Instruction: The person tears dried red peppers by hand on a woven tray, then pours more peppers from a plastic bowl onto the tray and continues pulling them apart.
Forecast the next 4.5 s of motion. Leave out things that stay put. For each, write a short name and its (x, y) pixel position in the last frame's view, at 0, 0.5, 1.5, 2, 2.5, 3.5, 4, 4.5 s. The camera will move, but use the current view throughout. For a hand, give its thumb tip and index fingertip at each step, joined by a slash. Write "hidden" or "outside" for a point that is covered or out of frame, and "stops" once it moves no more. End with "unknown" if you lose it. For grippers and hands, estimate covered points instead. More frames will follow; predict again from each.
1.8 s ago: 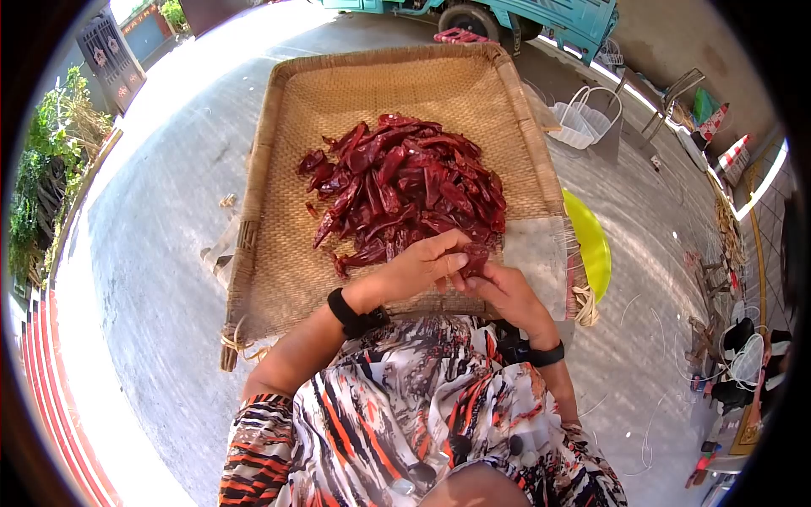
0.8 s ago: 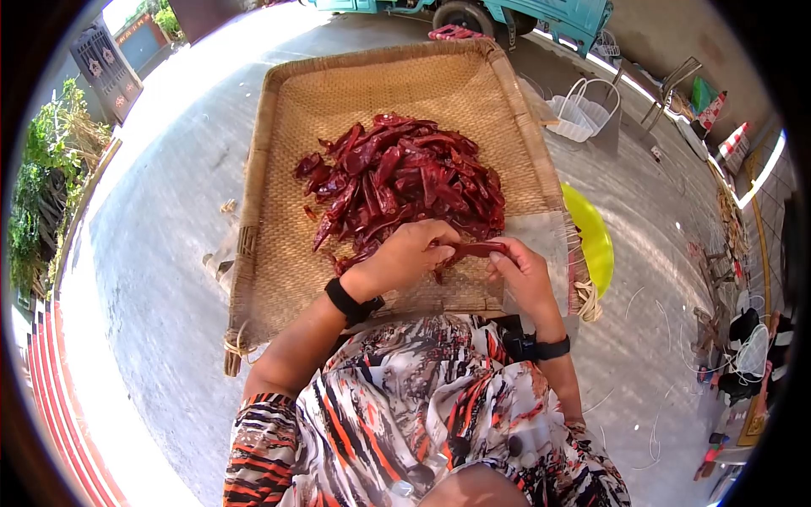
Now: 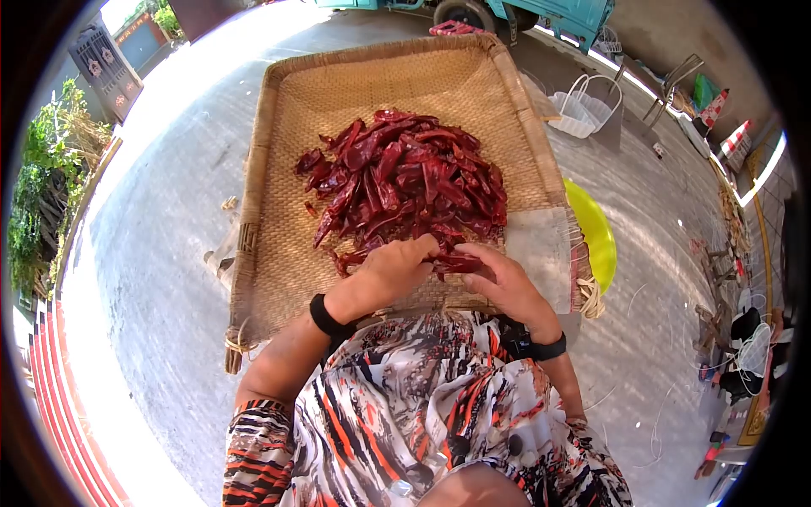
dried red pepper: (456, 262) (592, 211) hidden hidden hidden hidden hidden hidden
dried red pepper: hidden hidden (465, 250) (588, 251) hidden hidden hidden hidden
dried red pepper: hidden hidden hidden hidden (433, 237) (577, 214) hidden hidden
dried red pepper: hidden hidden hidden hidden hidden hidden (438, 241) (457, 283)
left hand: (426, 268)/(433, 248) (340, 211)/(334, 192) (437, 245)/(440, 227) (382, 219)/(386, 208) (420, 238)/(420, 222) (376, 249)/(382, 236) (429, 252)/(426, 226) (461, 265)/(457, 268)
right hand: (470, 275)/(464, 252) (597, 228)/(611, 215) (486, 263)/(483, 259) (541, 234)/(534, 226) (482, 266)/(478, 246) (575, 225)/(565, 217) (479, 265)/(473, 246) (457, 289)/(453, 286)

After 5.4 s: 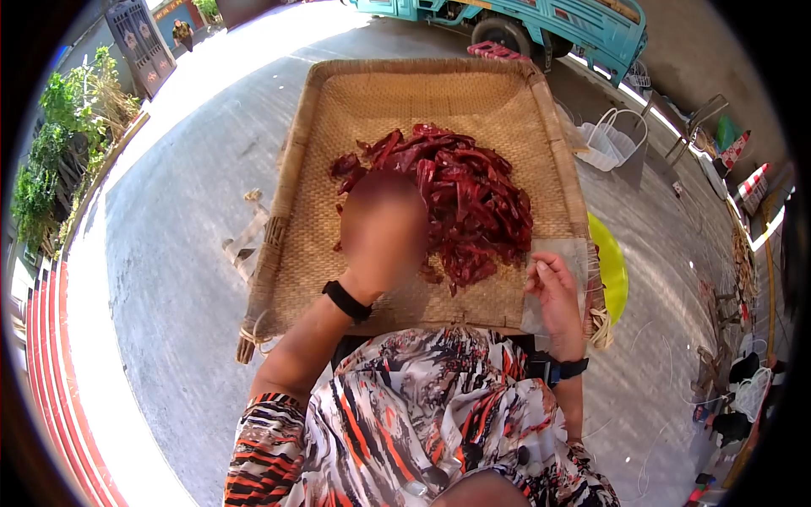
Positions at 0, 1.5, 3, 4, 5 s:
dried red pepper: hidden hidden (485, 274) (544, 273) (544, 273)
left hand: (409, 224)/(414, 207) (423, 193)/(434, 169) (479, 263)/(475, 259) (440, 248)/(439, 229) (381, 234)/(379, 220)
right hand: (541, 263)/(533, 255) (589, 256)/(579, 245) (509, 267)/(495, 264) (484, 292)/(481, 265) (570, 258)/(558, 249)

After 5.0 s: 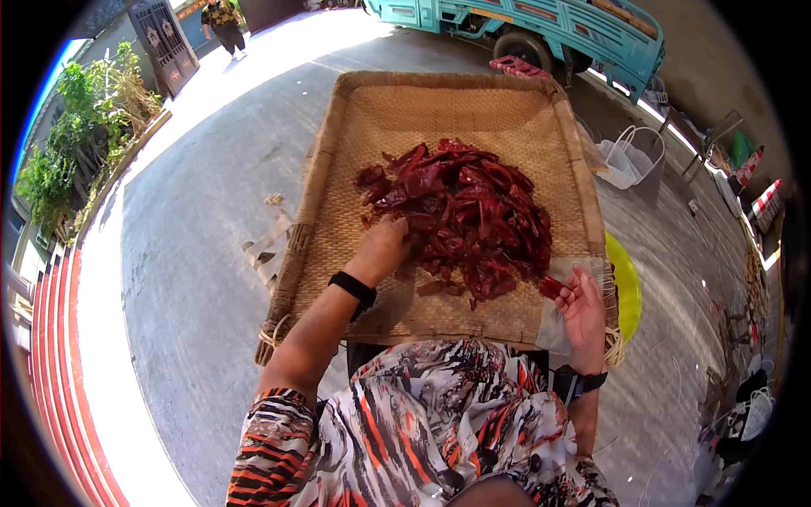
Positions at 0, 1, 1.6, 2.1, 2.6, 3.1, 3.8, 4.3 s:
dried red pepper: (553, 288) (553, 288) (553, 288) (553, 288) (566, 287) (635, 274) hidden hidden
dried red pepper: hidden (516, 275) (499, 287) (631, 255) hidden hidden hidden hidden
dried red pepper: hidden hidden hidden hidden hidden (458, 248) (505, 296) (630, 276)
left hand: (405, 245)/(404, 232) (484, 270)/(490, 265) (494, 272)/(497, 278) (412, 239)/(411, 219) (413, 239)/(408, 224) (463, 259)/(465, 233) (503, 287)/(504, 283) (418, 191)/(408, 165)
right hand: (588, 276)/(576, 267) (523, 285)/(517, 272) (508, 294)/(500, 286) (624, 269)/(608, 259) (563, 295)/(570, 286) (633, 278)/(624, 271) (506, 311)/(508, 305) (600, 277)/(594, 266)

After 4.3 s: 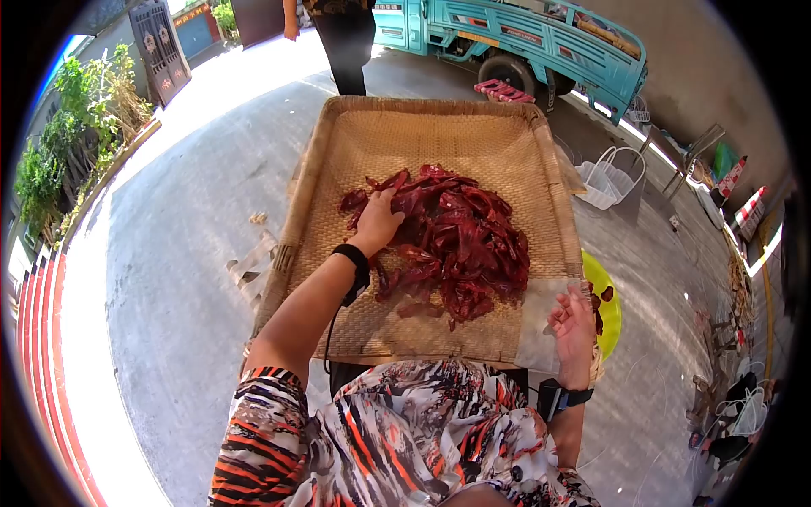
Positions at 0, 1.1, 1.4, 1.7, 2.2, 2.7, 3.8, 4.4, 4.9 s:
dried red pepper: hidden hidden (481, 254) (501, 300) (621, 291) hidden hidden hidden hidden
dried red pepper: hidden hidden hidden hidden hidden hidden (501, 304) (565, 284) hidden
dried red pepper: hidden hidden hidden hidden hidden hidden hidden (478, 276) (514, 296)
left hand: (399, 216)/(390, 190) (470, 268)/(475, 240) (475, 262)/(480, 250) (494, 295)/(491, 289) (472, 263)/(467, 244) (488, 289)/(491, 278) (491, 312)/(487, 297) (479, 285)/(477, 268) (496, 309)/(500, 301)
right hand: (577, 296)/(570, 286) (600, 292)/(588, 290) (554, 296)/(552, 284) (509, 309)/(505, 300) (607, 299)/(598, 289) (511, 304)/(508, 294) (520, 304)/(520, 293) (588, 292)/(581, 287) (528, 302)/(527, 291)

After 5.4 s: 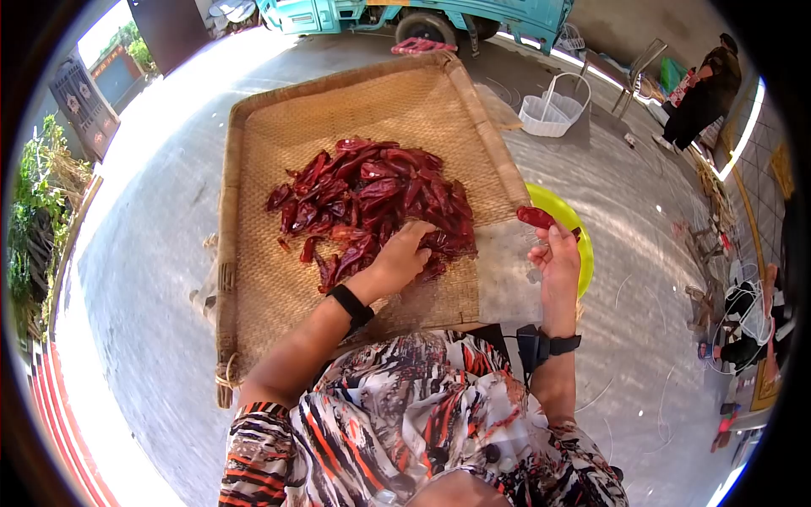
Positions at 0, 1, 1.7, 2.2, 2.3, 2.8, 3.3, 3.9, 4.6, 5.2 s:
dried red pepper: hidden hidden hidden (506, 222) (547, 205) hidden hidden hidden hidden hidden
dried red pepper: hidden hidden hidden hidden hidden (332, 236) (425, 268) (546, 213) hidden hidden
dried red pepper: hidden hidden hidden hidden hidden hidden hidden (392, 258) (507, 224) (550, 226)
left hand: (431, 252)/(434, 231) (426, 283)/(429, 263) (381, 267)/(382, 260) (346, 240)/(340, 220) (319, 227)/(308, 208) (334, 247)/(319, 233) (419, 283)/(404, 269) (401, 265)/(398, 250) (417, 289)/(414, 260) (403, 274)/(408, 256)
right hand: (554, 229)/(548, 222) (462, 264)/(460, 265) (456, 272)/(456, 256) (530, 230)/(526, 220) (569, 228)/(568, 219) (486, 250)/(485, 237) (439, 279)/(440, 262) (559, 226)/(562, 220) (523, 229)/(529, 217) (548, 237)/(559, 226)

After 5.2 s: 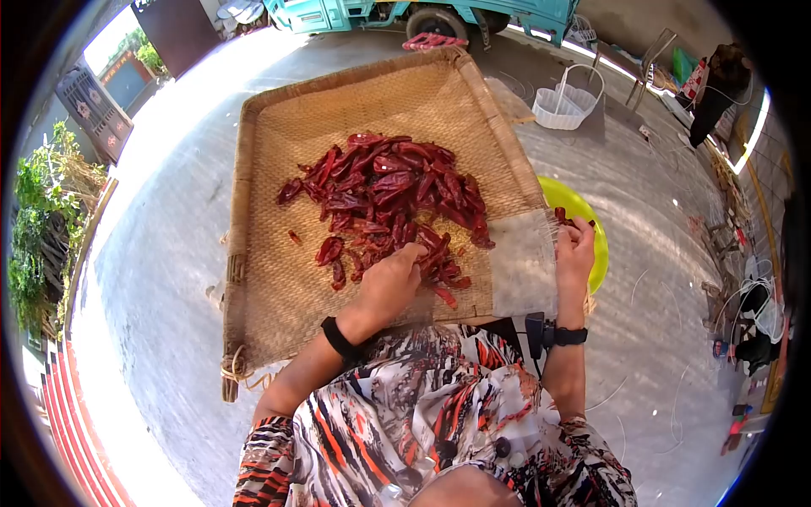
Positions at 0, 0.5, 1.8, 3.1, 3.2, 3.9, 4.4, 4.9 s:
pile of dried red peppers: (389, 200) (389, 200) (389, 200) (377, 209) (375, 208) (373, 246) stops
dried red pepper: hidden hidden hidden hidden hidden hidden (367, 231) (406, 258)
left hand: (415, 267)/(420, 249) (418, 268)/(428, 247) (369, 239)/(369, 220) (348, 161)/(333, 155) (349, 169)/(335, 162) (328, 236)/(321, 224) (363, 246)/(363, 253) (399, 272)/(403, 259)
right hand: (562, 230)/(573, 219) (474, 267)/(474, 237) (503, 246)/(508, 224) (382, 138)/(400, 125) (369, 152)/(383, 138) (364, 195)/(364, 188) (395, 227)/(399, 214) (416, 238)/(418, 234)

